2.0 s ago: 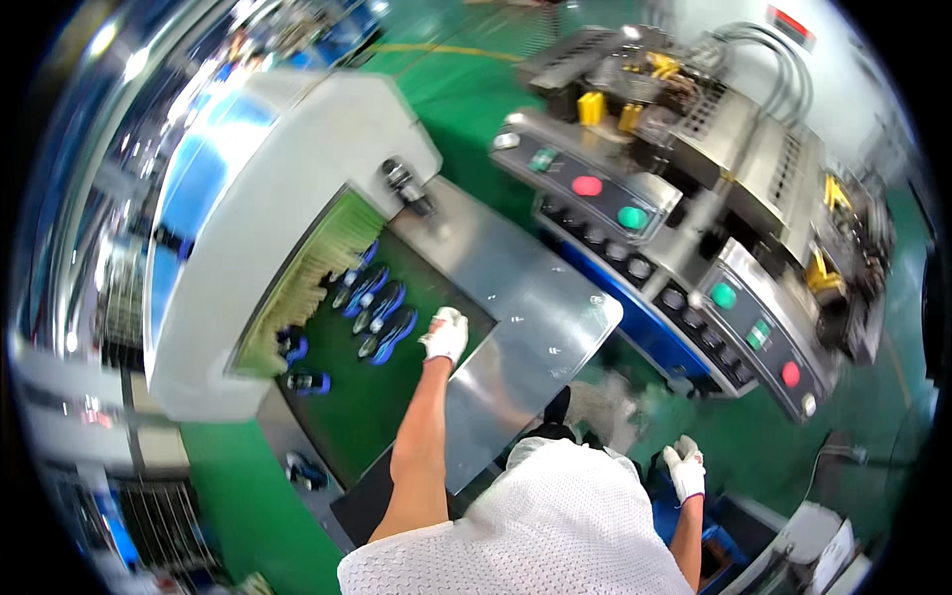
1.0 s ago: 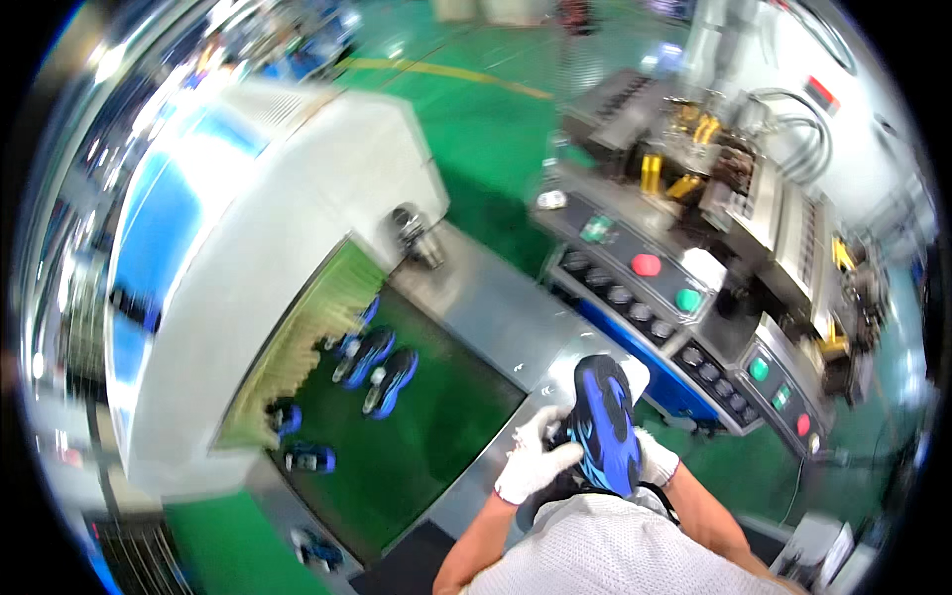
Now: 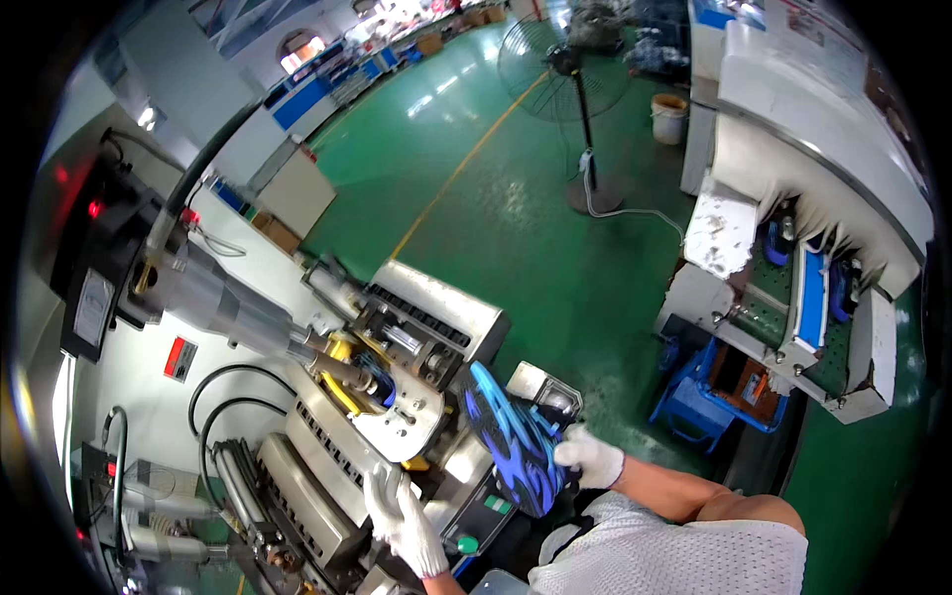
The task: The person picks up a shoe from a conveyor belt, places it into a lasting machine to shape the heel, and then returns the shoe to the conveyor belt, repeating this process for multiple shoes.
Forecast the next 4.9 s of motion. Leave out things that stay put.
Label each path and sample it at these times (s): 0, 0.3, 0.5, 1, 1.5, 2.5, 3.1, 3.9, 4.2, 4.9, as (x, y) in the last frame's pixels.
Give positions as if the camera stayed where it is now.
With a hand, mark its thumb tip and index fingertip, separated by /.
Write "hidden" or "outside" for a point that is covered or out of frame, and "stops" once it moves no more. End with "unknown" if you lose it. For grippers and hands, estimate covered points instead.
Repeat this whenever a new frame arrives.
black and blue sneaker: (515, 442) (511, 435) (518, 423) (542, 426) (373, 377) hidden hidden (329, 381) stops
black and blue sneaker: (375, 385) (375, 385) (375, 385) (377, 369) (424, 562) outside stops
black and blue sneaker: outside outside outside outside outside outside outside outside (337, 567) (359, 559)
left hand: (401, 485)/(367, 473) (383, 421)/(356, 412) (392, 392)/(366, 392) (384, 370)/(377, 376) (460, 583)/(424, 560) outside outside outside (304, 564)/(290, 551) (281, 526)/(260, 524)
right hand: (555, 454)/(517, 429) (565, 447)/(526, 430) (569, 445)/(536, 427) (591, 464)/(586, 452) (384, 372)/(394, 358) (503, 500)/(458, 488) (546, 568)/(519, 548) outside/(407, 594) (392, 566)/(379, 561) (389, 559)/(395, 544)

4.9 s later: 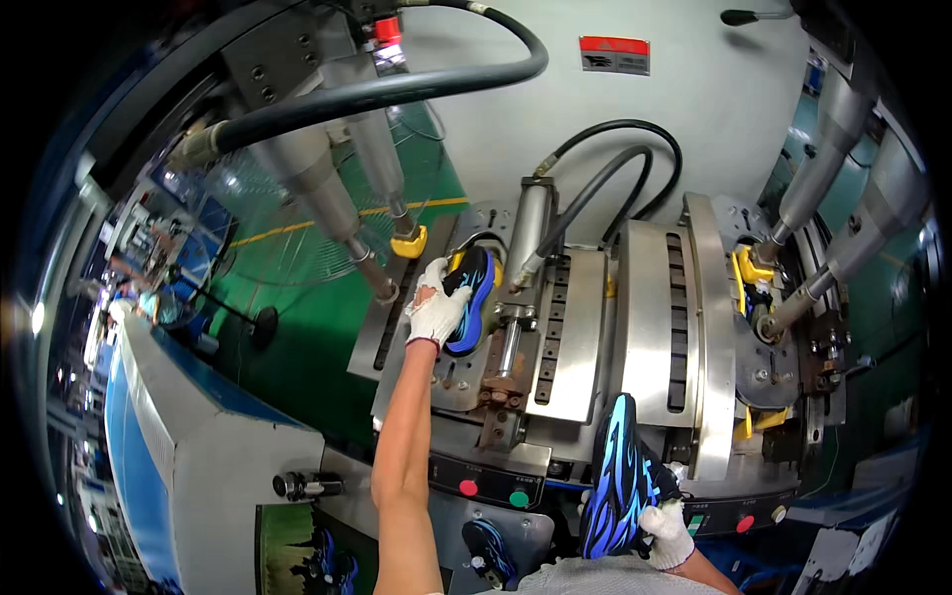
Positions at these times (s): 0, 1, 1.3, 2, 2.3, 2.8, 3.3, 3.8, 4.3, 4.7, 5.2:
black and blue sneaker: (489, 550) (489, 550) (489, 550) (506, 533) (486, 560) outside hidden hidden hidden hidden hidden
black and blue sneaker: (622, 483) (496, 266) (499, 297) (478, 307) (478, 307) hidden hidden hidden hidden hidden hidden
black and blue sneaker: (467, 299) (455, 581) (464, 576) (468, 564) (451, 571) (611, 579) outside (830, 592) hidden hidden hidden
left hand: (466, 294)/(440, 264) (484, 588)/(452, 585) (487, 575)/(462, 575) (481, 572)/(461, 568) (465, 579)/(450, 571) outside/(574, 575) outside/(812, 586) outside/(810, 579) (430, 546)/(422, 537) outside outside
right hand: (641, 509)/(618, 476) (483, 282)/(486, 283) (495, 276)/(502, 255) (525, 540)/(537, 517) (512, 559)/(514, 548) outside unknown

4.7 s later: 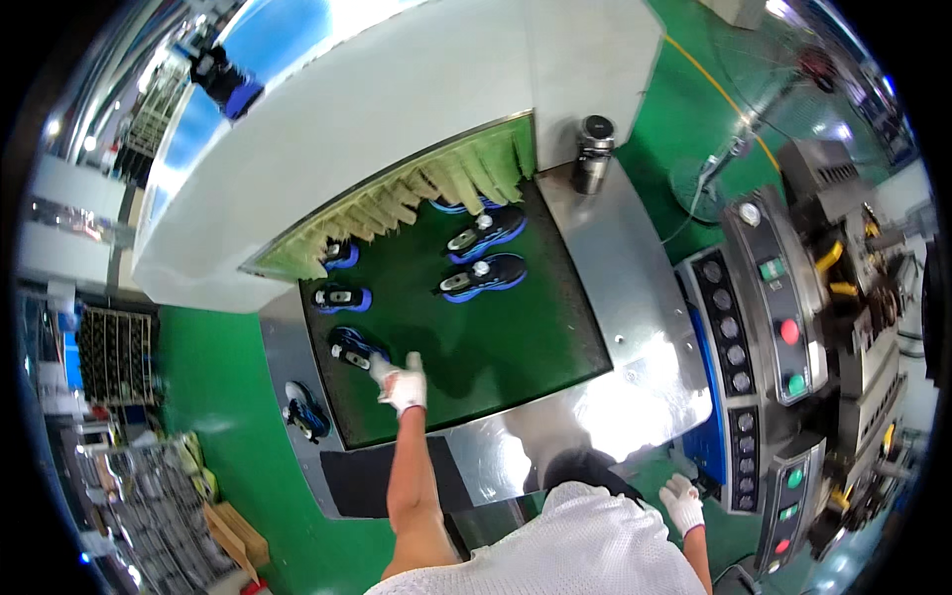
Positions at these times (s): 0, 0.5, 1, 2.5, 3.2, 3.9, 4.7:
black and blue sneaker: hidden hidden hidden (859, 454) (605, 383) stops
black and blue sneaker: (357, 353) (381, 333) (718, 393) (851, 555) (858, 443) hidden hidden
black and blue sneaker: (482, 277) (482, 277) (482, 277) (482, 277) (482, 277) (524, 268) (648, 377)
left hand: (412, 359)/(372, 357) (374, 349)/(367, 347) (701, 426)/(697, 405) (861, 452)/(861, 430) (600, 390)/(580, 361) (524, 284)/(506, 253) (635, 371)/(635, 340)
right hand: (662, 494)/(676, 476) (656, 454)/(669, 436) (655, 431)/(675, 407) (802, 546)/(805, 543) (847, 425)/(842, 433) (752, 467)/(790, 449) (700, 411)/(662, 403)

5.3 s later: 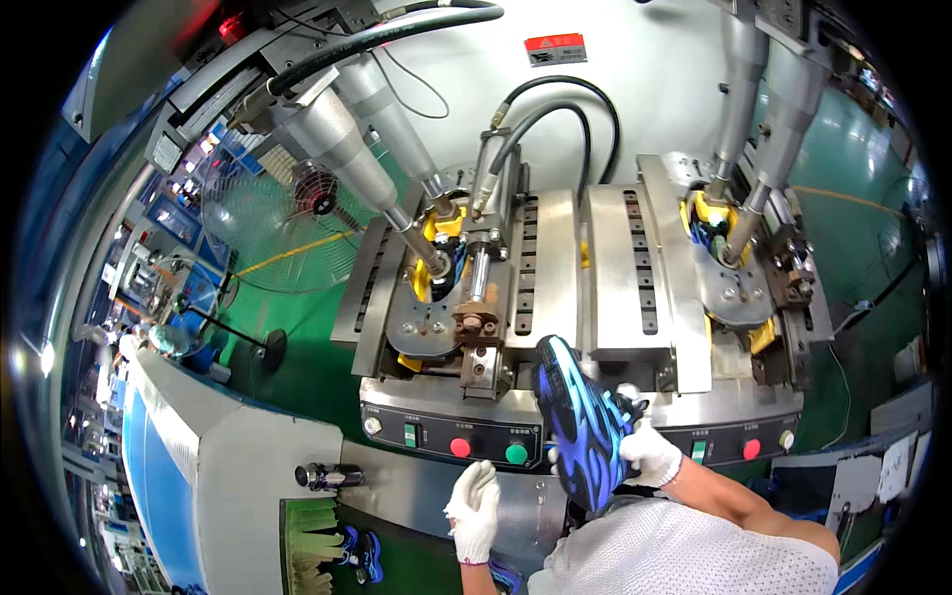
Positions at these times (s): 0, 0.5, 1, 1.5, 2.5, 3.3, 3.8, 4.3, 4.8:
black and blue sneaker: (445, 260) (445, 260) (459, 259) (403, 319) (469, 593) (499, 585) (499, 585) (499, 585) hidden
black and blue sneaker: (582, 424) (591, 404) (602, 378) (519, 348) (502, 224) hidden hidden hidden hidden
black and blue sneaker: outside outside outside outside outside outside outside (438, 558) (624, 500)
left hand: (491, 486)/(475, 466) (448, 351)/(437, 327) (471, 278)/(446, 259) (414, 339)/(380, 319) outside outside outside (448, 575)/(441, 568) (568, 491)/(562, 469)
right hand: (617, 453)/(570, 424) (633, 434)/(576, 407) (633, 440)/(611, 401) (555, 380)/(555, 365) (480, 236)/(481, 230) (522, 526)/(513, 490) (505, 574)/(508, 547) (470, 577)/(456, 555) (646, 528)/(635, 514)

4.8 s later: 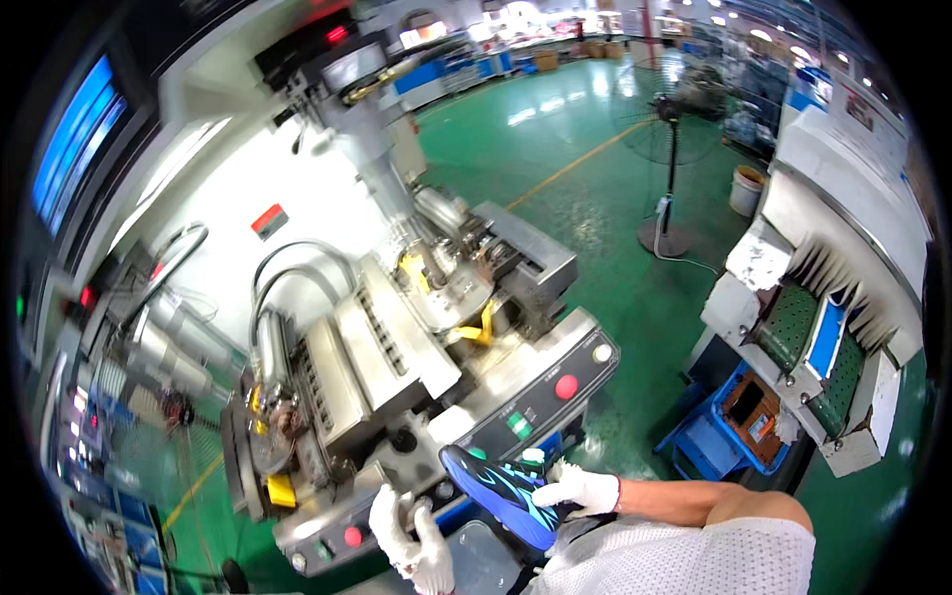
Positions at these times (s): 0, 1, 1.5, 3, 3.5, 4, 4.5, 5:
black and blue sneaker: hidden hidden hidden (452, 302) (453, 296) (465, 546) outside (471, 594)
black and blue sneaker: (501, 494) (554, 390) (508, 430) (604, 371) (580, 336) (450, 300) (433, 292) hidden
left hand: (421, 511)/(395, 495) (474, 443)/(458, 428) (469, 459)/(458, 444) (458, 299)/(432, 304) (445, 301)/(434, 302) (482, 561)/(458, 569) outside outside
right hand: (529, 499)/(526, 498) (574, 399)/(558, 398) (530, 444)/(518, 422) (608, 404)/(605, 378) (584, 371)/(586, 357) (441, 301)/(456, 294) (434, 315)/(431, 280) (507, 518)/(464, 491)

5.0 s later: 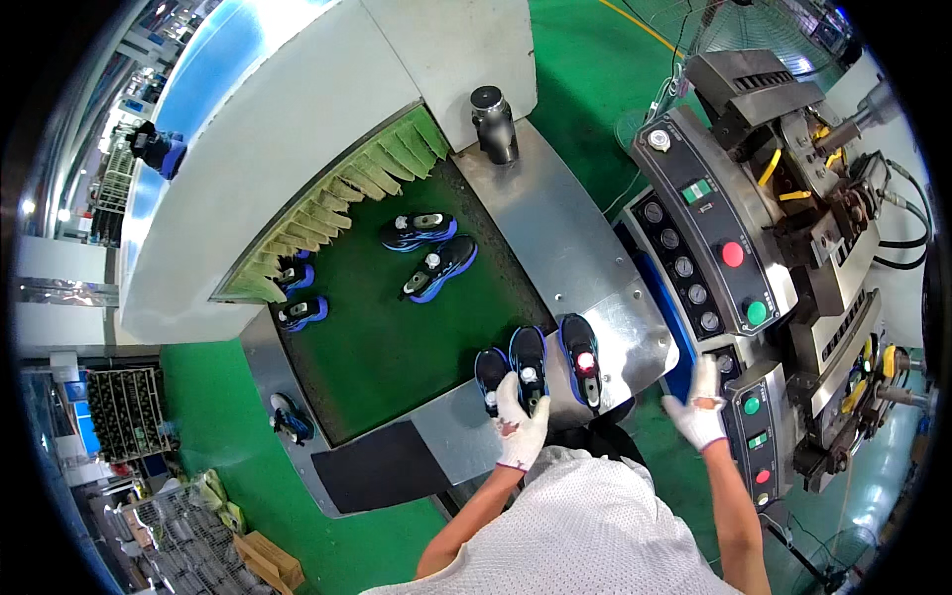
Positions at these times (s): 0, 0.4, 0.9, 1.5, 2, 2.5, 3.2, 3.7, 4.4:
black and blue sneaker: (528, 364) (528, 355) (660, 458) outside outside hidden hidden hidden hidden
black and blue sneaker: (580, 361) (575, 349) (672, 485) outside outside hidden hidden hidden hidden
black and blue sneaker: (440, 269) (440, 269) hidden hidden hidden (428, 300) (490, 334) (699, 367) (799, 375)
left hand: (542, 402)/(511, 376) (537, 375)/(509, 352) (641, 472)/(660, 434) outside (661, 581)/(673, 569) (416, 297)/(393, 282) (474, 350)/(455, 329) (699, 260)/(690, 200) (760, 153)/(749, 126)
right hand: (667, 403)/(699, 358) (569, 366)/(592, 352) (662, 490)/(657, 491) outside outside (648, 493)/(659, 486) (591, 406)/(596, 393) (717, 400)/(701, 350) (795, 409)/(784, 382)

